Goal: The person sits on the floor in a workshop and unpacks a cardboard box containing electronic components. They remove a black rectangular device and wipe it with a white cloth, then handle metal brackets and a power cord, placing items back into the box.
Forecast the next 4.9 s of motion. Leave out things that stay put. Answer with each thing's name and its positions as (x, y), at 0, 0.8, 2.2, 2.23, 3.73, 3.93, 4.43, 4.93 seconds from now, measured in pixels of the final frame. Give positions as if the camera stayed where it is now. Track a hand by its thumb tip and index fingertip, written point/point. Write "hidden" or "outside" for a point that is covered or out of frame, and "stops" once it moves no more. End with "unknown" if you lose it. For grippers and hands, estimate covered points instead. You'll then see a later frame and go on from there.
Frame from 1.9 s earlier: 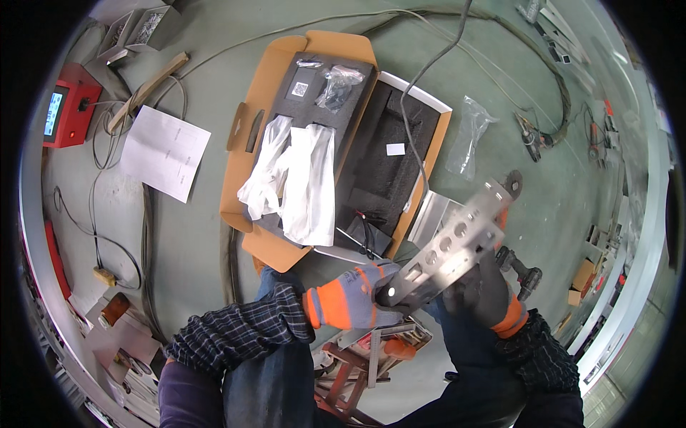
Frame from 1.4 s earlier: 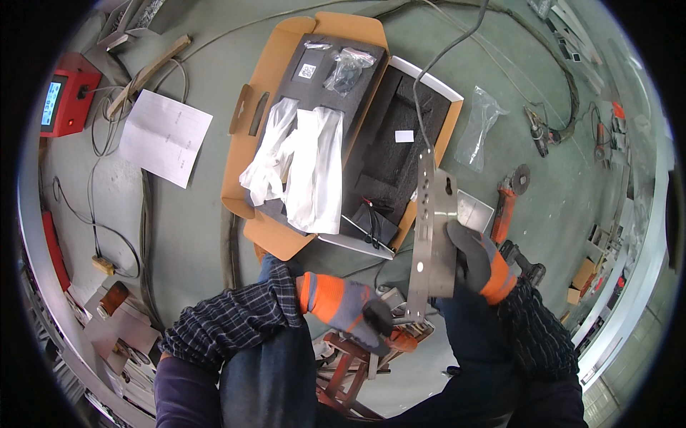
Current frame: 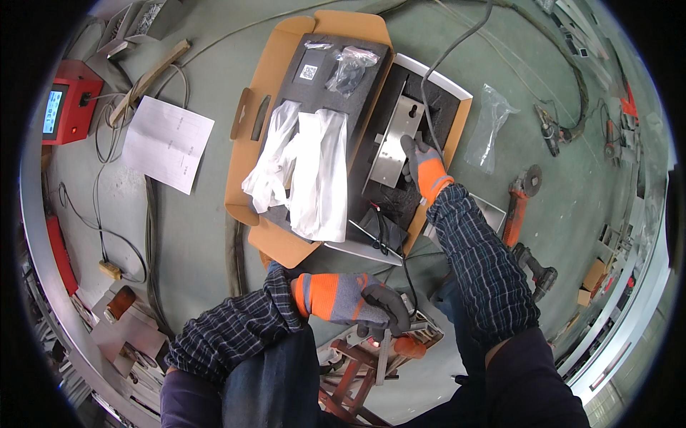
steel mortise lock body: (394, 142) (402, 134) (401, 137) (401, 137) (406, 133) (413, 136) (389, 135) (399, 139)
left hand: (389, 325)/(403, 323) (379, 315)/(391, 311) (363, 276)/(378, 280) (356, 259)/(372, 262) (327, 187)/(342, 185) (331, 189)/(346, 187) (326, 190)/(341, 188) (335, 195)/(350, 195)
right hand: (407, 143)/(406, 146) (377, 164)/(404, 128) (388, 225)/(391, 209) (391, 229)/(390, 214) (385, 153)/(412, 151) (389, 158)/(418, 155) (381, 164)/(387, 153) (396, 152)/(399, 165)

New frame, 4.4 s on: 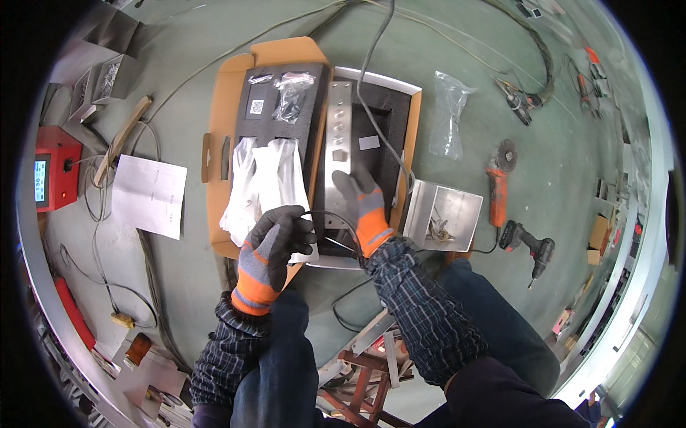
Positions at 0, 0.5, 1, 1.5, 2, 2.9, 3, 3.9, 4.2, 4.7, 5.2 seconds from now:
steel mortise lock body: (339, 150) (358, 148) (346, 155) (382, 163) (367, 156) (355, 149) (349, 147) (358, 147) stops
thin black cable: (330, 214) (329, 219) (332, 220) (340, 223) (331, 220) (305, 242) (304, 240) (311, 243) (310, 242) (310, 241) (320, 243)
left hand: (284, 218)/(300, 212) (293, 221)/(310, 216) (291, 222)/(307, 218) (292, 219)/(310, 215) (292, 221)/(309, 215) (266, 241)/(283, 239) (267, 241)/(284, 238) (274, 243)/(292, 241) (276, 244)/(292, 241) (275, 244)/(292, 242) (290, 247)/(303, 246)
right hand: (342, 178)/(348, 165) (359, 161)/(368, 173) (355, 196)/(358, 187) (383, 187)/(386, 185) (365, 170)/(383, 180) (338, 166)/(368, 161) (336, 161)/(361, 160) (354, 166)/(378, 151) (353, 159)/(367, 156) (350, 158)/(366, 151) (345, 157)/(363, 153)

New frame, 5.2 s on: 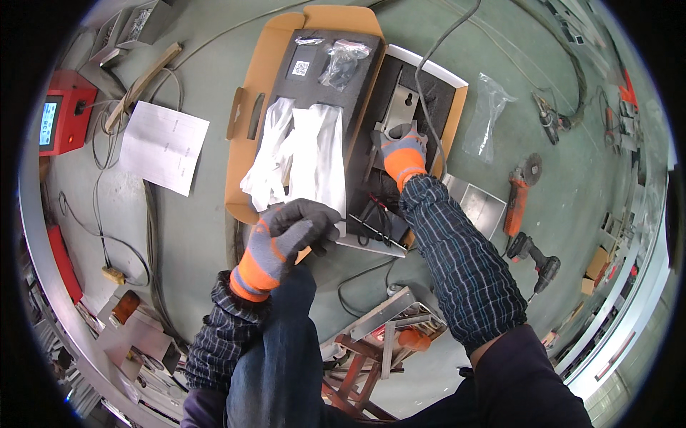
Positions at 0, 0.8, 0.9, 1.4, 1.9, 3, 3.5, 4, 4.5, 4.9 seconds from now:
black and teal rectangular device: (381, 223) (386, 232) (388, 233) (385, 235) (380, 227) (377, 232) stops
thin black cable: (354, 219) (396, 247) (399, 255) (404, 237) (396, 219) (396, 228) (391, 230) (380, 168) (405, 131) (420, 121)
left hand: (321, 219)/(333, 220) (382, 214)/(389, 220) (386, 217)/(395, 221) (378, 214)/(388, 215) (363, 208)/(368, 215) (363, 207)/(369, 218) (361, 211)/(366, 218) (329, 169)/(336, 160) (388, 187)/(384, 152) (397, 163)/(406, 143)
right hand: (377, 137)/(395, 137) (385, 137)/(411, 132) (383, 137)/(408, 130) (383, 188)/(402, 168) (403, 167)/(407, 165) (375, 143)/(411, 137) (383, 154)/(409, 144) (408, 184)/(409, 174) (400, 168)/(405, 165) (409, 164)/(410, 157)

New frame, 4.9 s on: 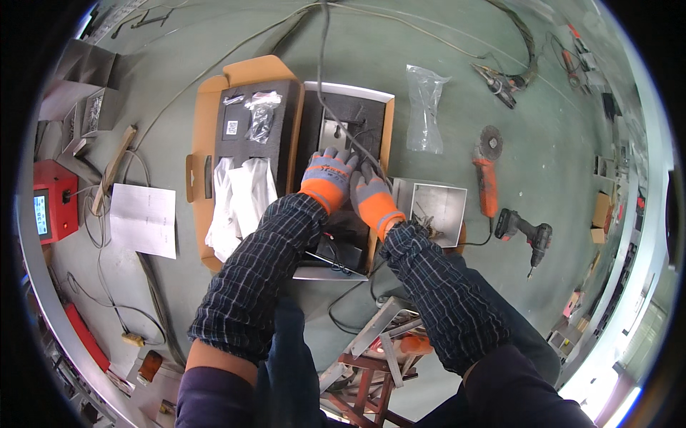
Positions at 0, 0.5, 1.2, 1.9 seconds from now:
black and teal rectangular device: (338, 254) (338, 254) (332, 266) (428, 388)
thin black cable: (348, 139) (351, 163) (359, 149) (359, 149)
left hand: (347, 183)/(351, 161) (336, 176)/(336, 154) (271, 295)/(272, 265) outside/(392, 357)
right hand: (358, 180)/(360, 173) (353, 167)/(357, 168) (339, 281)/(353, 254) (469, 390)/(435, 365)

